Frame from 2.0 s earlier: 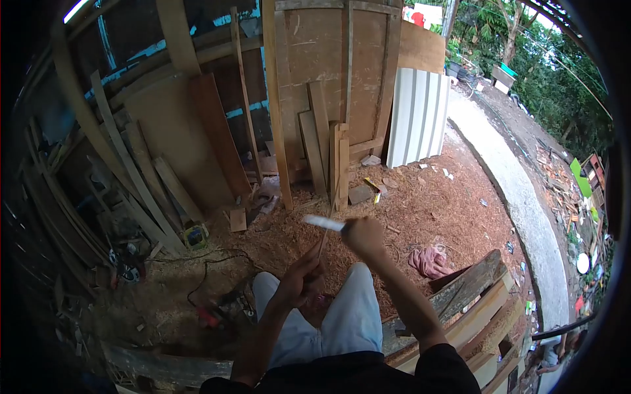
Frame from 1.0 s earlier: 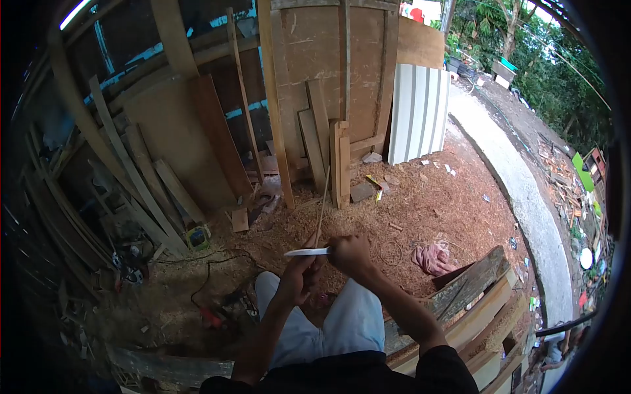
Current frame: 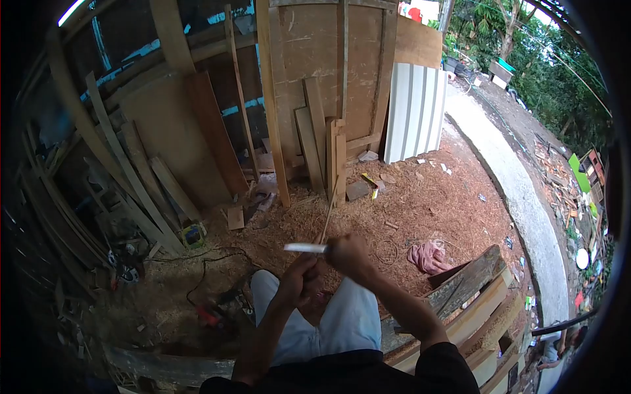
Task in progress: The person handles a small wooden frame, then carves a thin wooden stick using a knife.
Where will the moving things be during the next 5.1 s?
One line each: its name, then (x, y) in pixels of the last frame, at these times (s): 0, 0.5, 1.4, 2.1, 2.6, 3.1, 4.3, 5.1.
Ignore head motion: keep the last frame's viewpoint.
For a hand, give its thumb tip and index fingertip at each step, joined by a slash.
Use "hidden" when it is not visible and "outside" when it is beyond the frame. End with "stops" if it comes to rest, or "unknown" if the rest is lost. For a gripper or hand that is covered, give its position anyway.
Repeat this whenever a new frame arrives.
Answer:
knife with dark handle: (318, 249) (356, 190) (346, 202) (343, 211) (371, 201) (361, 202) (368, 196) (323, 251)
thin wooden stick: (322, 237) (331, 245) (332, 244) (325, 244) (317, 249) (315, 255) (320, 254) (324, 236)
left hand: (314, 259)/(319, 242) (317, 276)/(323, 256) (321, 275)/(325, 253) (315, 272)/(319, 253) (307, 279)/(310, 260) (310, 266)/(314, 247) (314, 261)/(324, 249) (320, 257)/(322, 237)
right hand: (329, 249)/(333, 250) (362, 199)/(366, 204) (354, 209)/(358, 210) (353, 218)/(354, 219) (362, 202)/(369, 210) (339, 212)/(334, 217) (344, 204)/(336, 210) (331, 241)/(334, 241)

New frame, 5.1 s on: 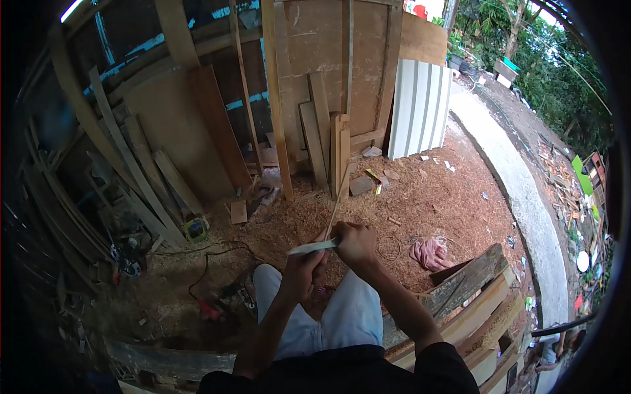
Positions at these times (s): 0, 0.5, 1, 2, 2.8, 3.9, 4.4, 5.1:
knife with dark handle: (327, 244) (335, 207) (343, 201) (359, 188) (360, 180) (335, 221) (334, 222) (326, 235)
thin wooden stick: (328, 230) (322, 222) (317, 231) (319, 234) (317, 239) (324, 243) (323, 242) (319, 246)
left hand: (324, 250)/(326, 230) (317, 239)/(319, 222) (312, 245)/(314, 233) (309, 251)/(315, 238) (314, 244)/(320, 228) (321, 247)/(324, 227) (322, 245)/(327, 225) (315, 244)/(319, 230)
right hand: (335, 234)/(338, 235) (346, 205)/(347, 207) (356, 205)/(359, 206) (346, 192)/(341, 202) (337, 186)/(340, 203) (341, 218)/(336, 217) (344, 217)/(340, 216) (335, 227)/(334, 223)

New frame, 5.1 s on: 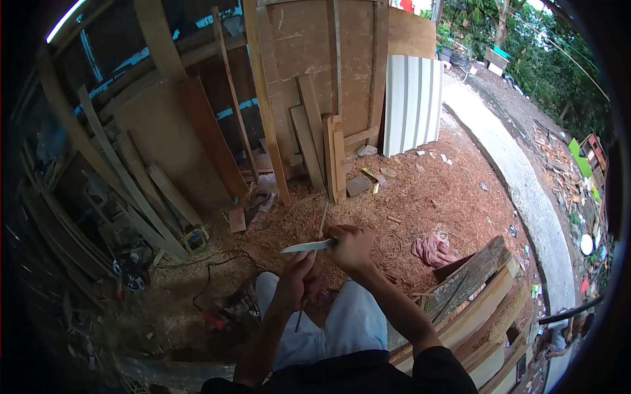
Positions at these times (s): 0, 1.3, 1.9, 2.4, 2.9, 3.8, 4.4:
knife with dark handle: (321, 244) (351, 202) (327, 242) (330, 233) (320, 255) (368, 206) (367, 200)
left hand: (311, 255)/(315, 240) (298, 261)/(302, 244) (313, 267)/(320, 251) (314, 270)/(321, 256) (318, 271)/(321, 254) (311, 269)/(316, 256) (311, 267)/(320, 257)
right hand: (330, 235)/(329, 232) (356, 212)/(360, 217) (338, 239)/(333, 237) (340, 231)/(338, 228) (330, 248)/(328, 246) (359, 211)/(365, 216) (334, 213)/(332, 214)

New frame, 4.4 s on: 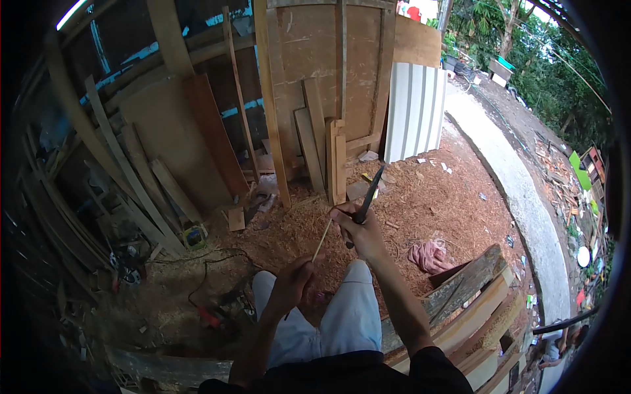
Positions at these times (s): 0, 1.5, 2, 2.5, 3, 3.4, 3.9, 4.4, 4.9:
knife with dark handle: (367, 201) (340, 227) (320, 253) (334, 227) (360, 207) (322, 241) (343, 209) (358, 209) (353, 204)
thin wooden stick: (314, 258) (321, 247) (319, 245) (315, 248) (313, 247) (315, 246) (315, 248) (308, 248) (315, 247)
left hand: (310, 265)/(319, 255) (320, 260)/(320, 249) (316, 259)/(316, 257) (317, 256)/(316, 248) (313, 258)/(314, 255) (315, 256)/(315, 248) (314, 264)/(315, 257) (301, 265)/(306, 261) (305, 262)/(307, 261)
right hand: (335, 212)/(333, 214) (350, 223)/(347, 223) (332, 252)/(330, 250) (346, 232)/(346, 232) (360, 215)/(364, 217) (332, 236)/(330, 237) (351, 217)/(354, 218) (358, 218)/(350, 228) (346, 220)/(345, 227)

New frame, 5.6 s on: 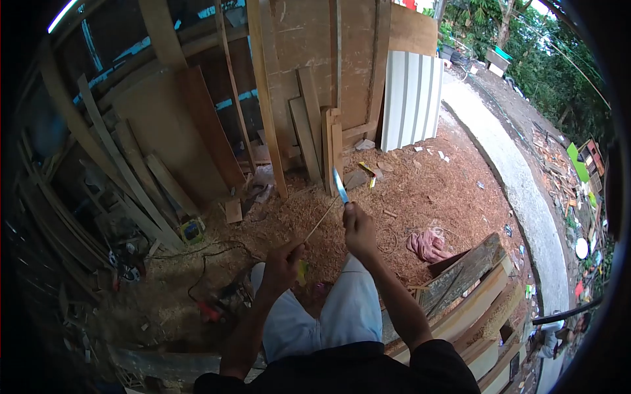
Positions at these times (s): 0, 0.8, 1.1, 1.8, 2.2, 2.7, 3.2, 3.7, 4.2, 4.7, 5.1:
knife with dark handle: (345, 198) (323, 210) (313, 222) (310, 226) (350, 195) (322, 219) (313, 217) (348, 191) (355, 194) (350, 200) (333, 217)
thin wooden stick: (311, 233) (310, 231) (319, 220) (317, 223) (312, 236) (318, 225) (313, 228) (312, 233) (317, 231) (316, 232) (326, 235)
right hand: (344, 214)/(344, 222) (335, 217)/(335, 227) (323, 233)/(330, 236) (324, 231)/(324, 236) (345, 213)/(345, 220) (332, 229)/(330, 233) (320, 232)/(328, 236) (348, 205)/(349, 214) (357, 203)/(356, 215) (358, 207)/(359, 217) (344, 222)/(347, 232)

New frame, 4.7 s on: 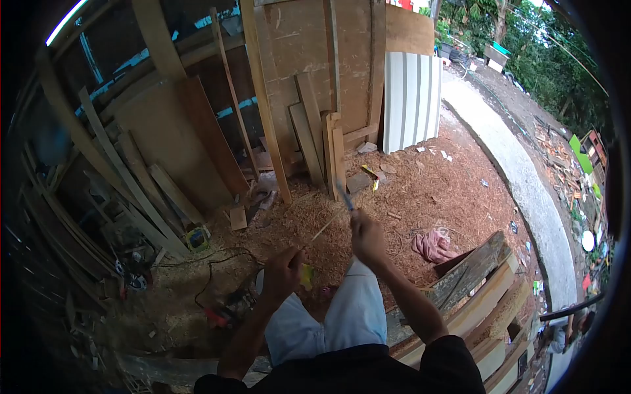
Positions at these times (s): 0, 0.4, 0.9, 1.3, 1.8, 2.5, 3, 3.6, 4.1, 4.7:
knife with dark handle: (349, 205) (333, 222) (356, 189) (358, 191) (351, 193) (333, 207) (307, 226) (344, 194) (345, 195) (346, 200)
thin wooden stick: (315, 237) (326, 240) (317, 233) (313, 234) (314, 233) (309, 229) (318, 223) (311, 235) stops
left hand: (303, 254)/(301, 255) (310, 254)/(311, 253) (303, 249)/(303, 249) (300, 249)/(300, 249) (299, 249)/(301, 241) (292, 249)/(294, 239) (304, 239)/(306, 231) (299, 249)/(304, 247) (298, 251)/(300, 253) (302, 251)/(305, 256)
right hand: (357, 212)/(359, 221) (344, 227)/(348, 237) (361, 199)/(359, 215) (350, 212)/(348, 223) (352, 206)/(351, 214) (341, 213)/(344, 222) (319, 234)/(321, 243) (347, 207)/(347, 217) (349, 209)/(350, 213) (350, 216)/(350, 221)

